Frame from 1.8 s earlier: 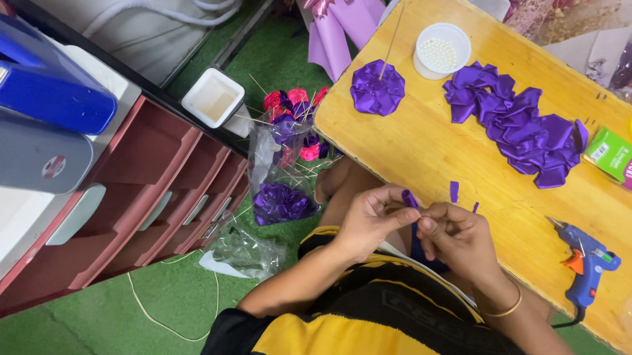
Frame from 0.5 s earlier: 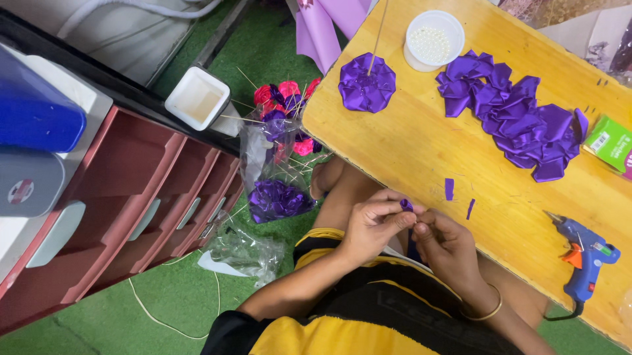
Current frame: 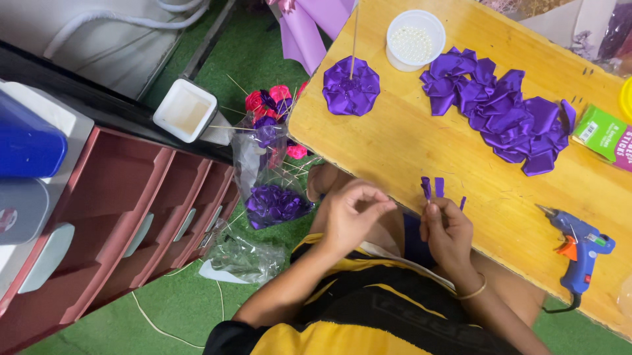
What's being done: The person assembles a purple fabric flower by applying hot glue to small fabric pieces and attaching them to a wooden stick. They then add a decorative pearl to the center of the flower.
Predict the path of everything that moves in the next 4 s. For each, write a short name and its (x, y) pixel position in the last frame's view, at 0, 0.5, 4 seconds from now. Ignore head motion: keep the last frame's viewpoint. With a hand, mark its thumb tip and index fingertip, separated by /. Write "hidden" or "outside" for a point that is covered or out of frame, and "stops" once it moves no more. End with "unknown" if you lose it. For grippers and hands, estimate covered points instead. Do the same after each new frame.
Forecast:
left hand: (397, 206)/(388, 199) (405, 68)/(418, 67) (408, 150)/(408, 140)

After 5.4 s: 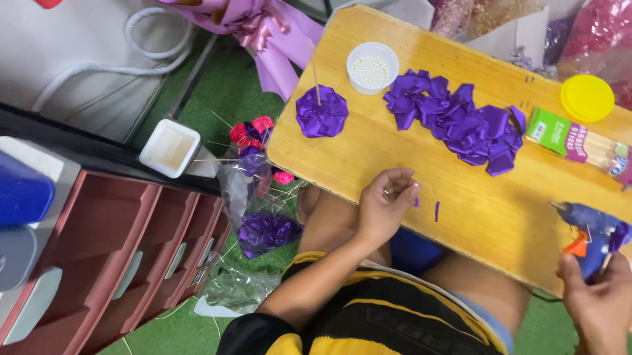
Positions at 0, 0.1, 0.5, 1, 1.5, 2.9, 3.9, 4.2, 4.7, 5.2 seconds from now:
wooden stick with purple fabric bud: (618, 237) (614, 238) (569, 252) (561, 256) (556, 254) (493, 238) (482, 243) (479, 247) (473, 249) (461, 239)
blue hot glue gun: (592, 229) (590, 229) (546, 234) (541, 233) (534, 233) (537, 216) stops
white pearl bead: (416, 184) (432, 191) (454, 206) (456, 206) (454, 204) (478, 226) (472, 236) (468, 242) (464, 244) hidden
left hand: (416, 187)/(412, 178) (432, 195)/(427, 187) (449, 210)/(454, 204) (452, 209)/(457, 203) (448, 207)/(455, 200) (475, 228)/(478, 221) (470, 240)/(469, 229) (468, 251)/(475, 231) (467, 249)/(474, 237) (451, 243)/(457, 230)
right hand: (567, 254)/(573, 252) (550, 253)/(570, 251) (509, 252)/(534, 256) (506, 250)/(536, 257) (502, 250)/(530, 260) (505, 251)/(497, 245) (499, 251)/(492, 241) (503, 250)/(487, 243) (490, 250)/(481, 244) (482, 246)/(475, 238)

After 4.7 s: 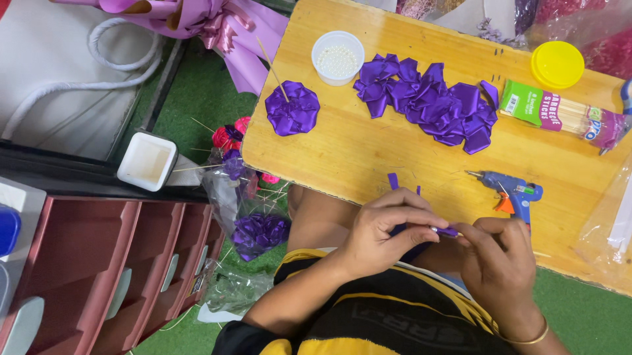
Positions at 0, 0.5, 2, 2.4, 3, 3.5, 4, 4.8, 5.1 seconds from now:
wooden stick with purple fabric bud: (447, 233) (437, 224) (483, 220) (536, 202) (558, 195) (538, 197) (516, 210) (517, 195) (516, 190)
blue hot glue gun: (515, 192) (515, 192) (515, 192) (512, 193) (533, 195) (517, 188) (505, 197) (508, 178) (508, 174)
white pearl bead: (434, 230) hidden (479, 213) (534, 192) (553, 181) (537, 187) (509, 202) (513, 185) (511, 181)
purple satin petal: hidden hidden hidden hidden (400, 65) (415, 161) (421, 173) (417, 180) (414, 182)
left hand: (438, 234)/(444, 222) (426, 229)/(431, 216) (401, 189)/(399, 170) (376, 89)/(384, 85) (388, 76)/(400, 62) (405, 159)/(410, 151) (412, 170)/(418, 160) (410, 177)/(416, 169) (410, 179)/(415, 171)
right hand: (466, 231)/(457, 226) (460, 228)/(452, 221) (473, 223)/(477, 212) (507, 227)/(523, 232) (524, 223)/(532, 215) (503, 204)/(536, 229) (502, 211)/(529, 218) (512, 201)/(535, 200) (512, 200)/(534, 200)

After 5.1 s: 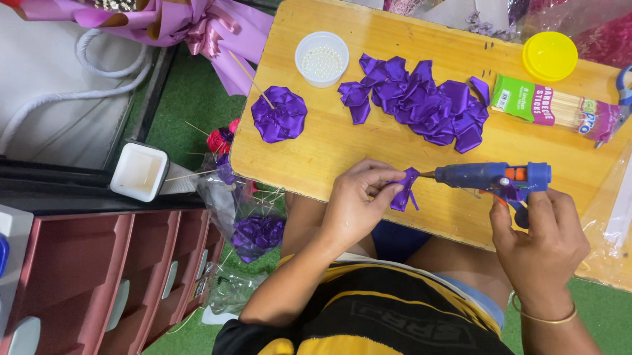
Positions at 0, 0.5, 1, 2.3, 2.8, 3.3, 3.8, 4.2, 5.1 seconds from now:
wooden stick with purple fabric bud: (509, 191) (506, 172) (492, 186) (439, 211) (449, 210) (437, 215) (438, 217) (436, 217) (423, 216)
white pearl bead: (504, 181) (502, 162) (493, 176) (430, 205) (441, 204) (429, 211) (429, 213) (426, 213) (412, 213)
purple satin petal: (404, 188) (398, 196) (401, 191) (434, 175) (425, 203) (426, 208) (428, 213) (429, 208) (415, 215)
left hand: (399, 185)/(405, 177) (392, 189)/(402, 177) (395, 183)/(397, 176) (443, 226)/(427, 160) (427, 223)/(433, 187) (422, 226)/(438, 191) (421, 230)/(440, 197) (424, 229)/(434, 184) (428, 227)/(458, 196)
right hand: (505, 201)/(527, 201) (486, 196)/(510, 193) (497, 203)/(484, 202) (454, 226)/(446, 225) (461, 222)/(453, 213) (452, 227)/(440, 219) (451, 229)/(442, 227) (449, 229)/(443, 235) (445, 227)/(431, 225)

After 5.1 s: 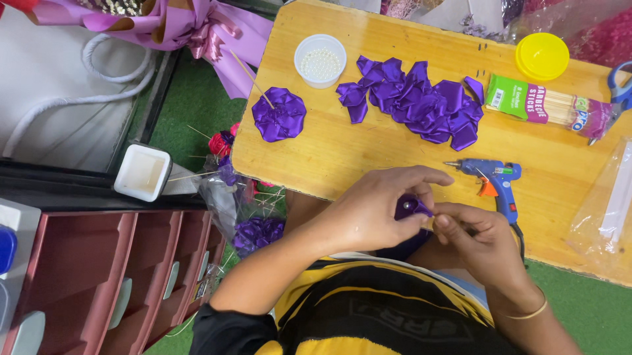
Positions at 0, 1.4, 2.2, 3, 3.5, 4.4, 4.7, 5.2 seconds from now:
wooden stick with purple fabric bud: (417, 208) (402, 217) (398, 214) (394, 205) (394, 205) (508, 173) (536, 166) (493, 173)
blue hot glue gun: (496, 177) (496, 177) (496, 177) (496, 177) (496, 177) (488, 173) (507, 175) (471, 175)
white pearl bead: (406, 205) (392, 212) (389, 209) (388, 201) (388, 203) hidden hidden (491, 169)
purple satin petal: (409, 207) (399, 224) (395, 217) (392, 206) (392, 206) (506, 170) (534, 162) (491, 172)
purple satin petal: (350, 93) (350, 93) (350, 93) (350, 93) (350, 93) (348, 87) (358, 102) (385, 160)
left hand: (421, 217)/(449, 186) (384, 223)/(415, 187) (401, 242)/(400, 192) (411, 219)/(388, 178) (408, 216)/(398, 190) (357, 114)/(362, 86) (343, 104)/(353, 92) (372, 166)/(379, 147)
right hand: (439, 219)/(426, 218) (425, 227)/(410, 218) (423, 224)/(415, 212) (419, 219)/(413, 211) (424, 215)/(413, 212) (483, 203)/(507, 214) (506, 203)/(517, 199) (463, 188)/(496, 211)

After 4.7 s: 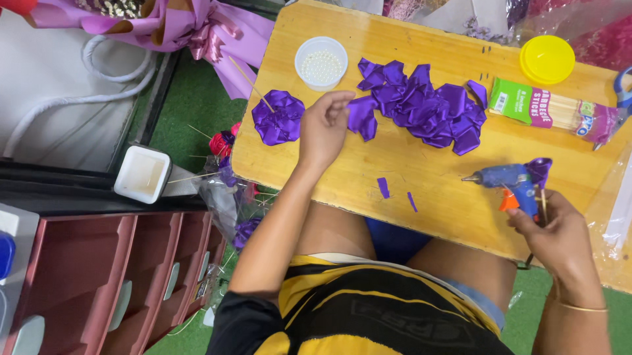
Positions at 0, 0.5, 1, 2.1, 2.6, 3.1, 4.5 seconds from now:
wooden stick with purple fabric bud: (540, 174) (497, 183) (484, 191) (491, 170) (499, 169) (455, 193) (427, 211)
blue hot glue gun: (511, 182) (475, 185) (467, 189) (478, 167) (488, 177) (491, 185) (491, 185)
white pearl bead: hidden (496, 179) (483, 188) (487, 163) (471, 175) (455, 187) (426, 208)
purple satin petal: (538, 170) (495, 182) (483, 191) (489, 167) (498, 167) (454, 191) (426, 211)
purple satin petal: (359, 108) (387, 172) (385, 175) (382, 190) (372, 187) (397, 201) (409, 214)
left hand: (344, 110)/(355, 98) (373, 175)/(381, 156) (374, 179)/(382, 160) (372, 189)/(377, 176) (368, 189)/(368, 169) (389, 197)/(400, 181) (404, 223)/(412, 195)
right hand: (510, 211)/(521, 206) (466, 197)/(501, 222) (475, 201)/(496, 218) (477, 189)/(510, 187) (477, 198)/(500, 192) (467, 216)/(455, 211) (439, 229)/(425, 214)

